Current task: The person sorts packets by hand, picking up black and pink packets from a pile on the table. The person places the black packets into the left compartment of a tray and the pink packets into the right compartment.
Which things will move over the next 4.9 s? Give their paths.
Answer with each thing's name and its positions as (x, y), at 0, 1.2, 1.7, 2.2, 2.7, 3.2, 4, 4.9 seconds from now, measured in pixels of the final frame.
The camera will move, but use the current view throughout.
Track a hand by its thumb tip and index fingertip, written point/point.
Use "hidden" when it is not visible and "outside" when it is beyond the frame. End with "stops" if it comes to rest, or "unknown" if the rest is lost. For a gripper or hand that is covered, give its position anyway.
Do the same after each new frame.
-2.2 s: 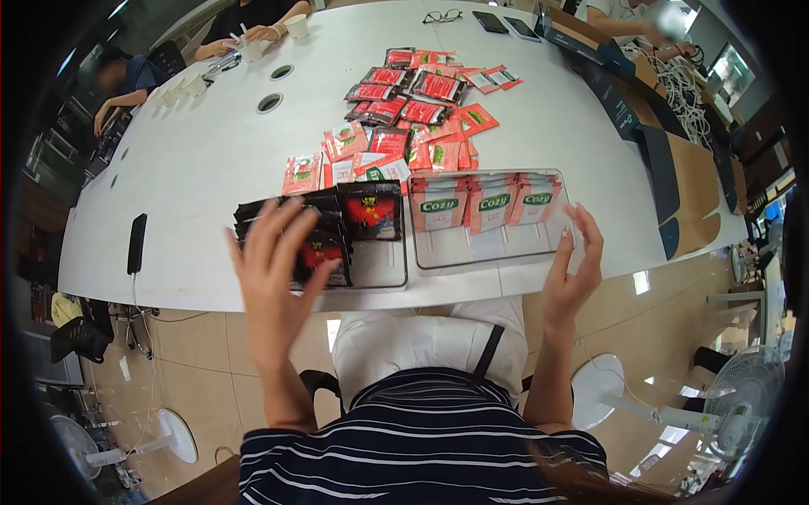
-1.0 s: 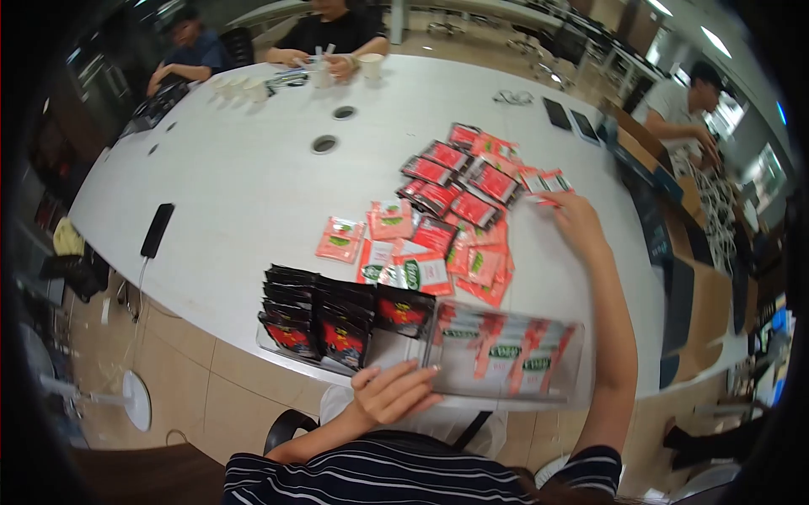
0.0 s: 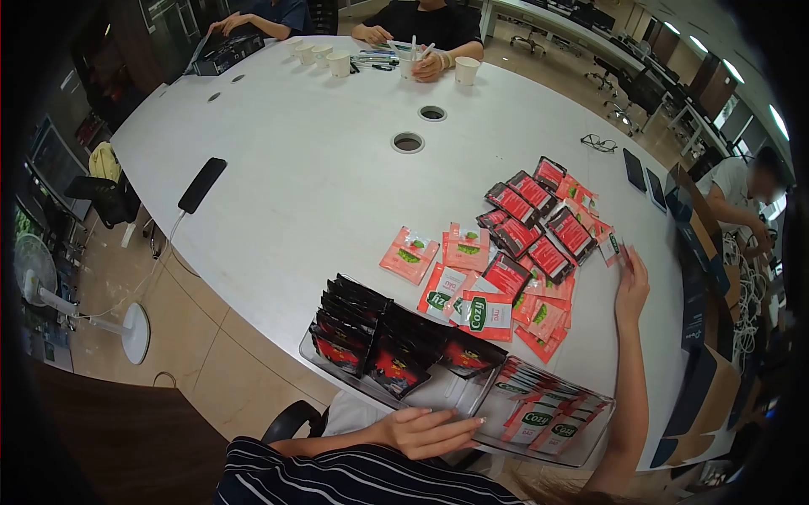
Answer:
pink Cozy tea packet: (622, 254) (607, 279) (578, 282) (565, 280) (651, 315) (584, 423) (550, 422) (510, 387)
pink Cozy tea packet: (609, 249) (608, 283) (579, 283) (564, 284) (648, 316) (569, 441) (513, 451) (426, 452)
pink Cozy tea packet: hidden hidden (552, 288) (547, 285) (633, 302) (547, 435) (473, 435) (409, 457)
left hand: (470, 437)/(470, 431) (470, 436)/(471, 429) (468, 437)/(466, 428) (470, 437)/(469, 429) (465, 439)/(467, 432) (507, 477)/(522, 432) (466, 448)/(480, 433) (430, 455)/(430, 439)
right hand: (628, 267)/(632, 246) (608, 286)/(612, 277) (584, 294)/(581, 270) (569, 303)/(569, 275) (640, 324)/(640, 305) (558, 453)/(595, 402) (550, 445)/(561, 434) (514, 404)/(533, 390)

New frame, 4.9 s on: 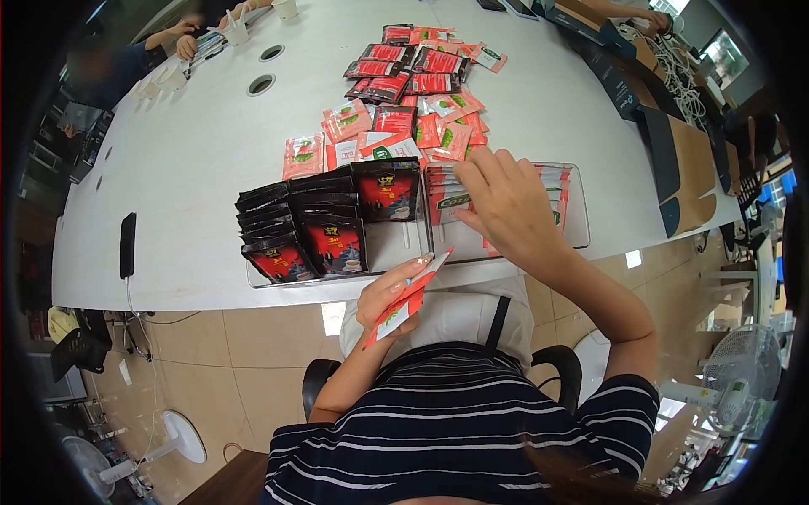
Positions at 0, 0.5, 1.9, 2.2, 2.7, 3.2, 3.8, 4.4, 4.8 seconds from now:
pink Cozy tea packet: (407, 300) (411, 299) (469, 302) (484, 296) (618, 208) (609, 207) (609, 205) (607, 205) (617, 217)
pink Cozy tea packet: (394, 317) (405, 314) (473, 303) (489, 297) (625, 213) (616, 213) (616, 210) (614, 209) (621, 226)
left hand: (414, 302)/(397, 282) (427, 301)/(406, 279) (464, 315)/(457, 287) (458, 318)/(457, 284) (215, 130)/(190, 97) (216, 127)/(200, 101) (217, 126)/(199, 96) (229, 105)/(225, 74) (323, 170)/(330, 91)
right hand: (466, 211)/(465, 178) (496, 270)/(497, 256) (497, 314)/(492, 272) (480, 293)/(478, 280) (628, 228)/(635, 218) (621, 222)/(630, 212) (620, 221)/(627, 209) (618, 220)/(625, 209) (628, 238)/(652, 222)

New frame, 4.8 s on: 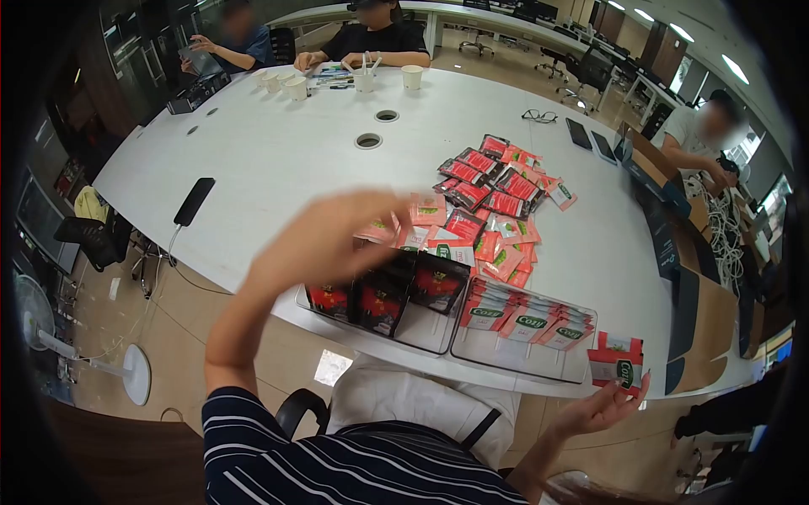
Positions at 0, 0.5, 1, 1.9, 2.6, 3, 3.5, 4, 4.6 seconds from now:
pink Cozy tea packet: (614, 362) (509, 348) (465, 352) (446, 343) (484, 380) (583, 332) (593, 326) (609, 333) (558, 345)
pink Cozy tea packet: (617, 371) (513, 349) (581, 349) (526, 326) (517, 345) stops
left hand: (404, 249)/(432, 196) (499, 363)/(502, 333) (462, 362)/(460, 334) (443, 361)/(435, 332) (465, 389)/(476, 373) outside outside (462, 428)/(468, 430) (477, 365)/(485, 357)
right hand: (618, 382)/(644, 373) (527, 360)/(539, 355) (580, 350)/(595, 344) (530, 337)/(542, 310) (489, 392)/(496, 378) (596, 337)/(604, 324) (607, 338)/(612, 328) (622, 360)/(618, 346) (567, 358)/(577, 334)

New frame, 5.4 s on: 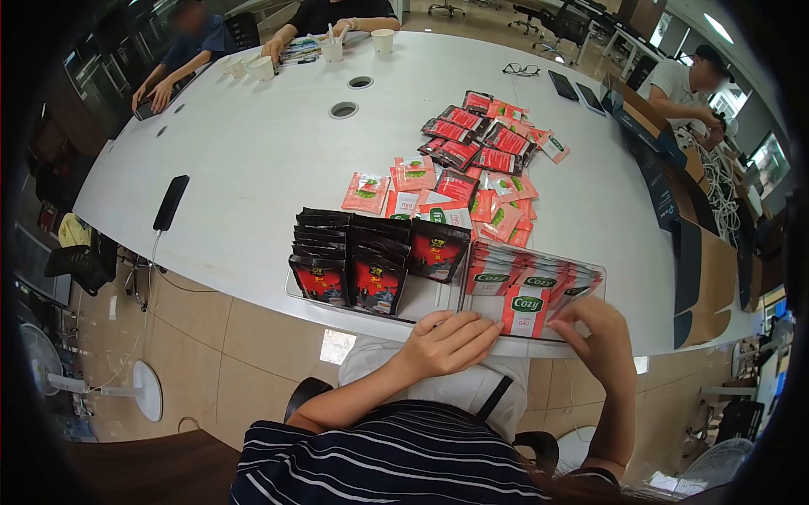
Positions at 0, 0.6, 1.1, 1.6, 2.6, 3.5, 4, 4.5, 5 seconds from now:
pink Cozy tea packet: (525, 312) (525, 312) (525, 312) (533, 297) stops
black and red coffee packet: (497, 162) (497, 162) (497, 162) (497, 162) (497, 162) (497, 162) (497, 162) (497, 162) (505, 141)
right hand: (552, 333)/(565, 315) (542, 355)/(537, 337) (507, 366)/(508, 330) (516, 339)/(524, 303) (532, 355)/(530, 312) (530, 350)/(528, 307) (624, 287)/(617, 269) (524, 178)/(525, 157) (516, 146)/(514, 140)

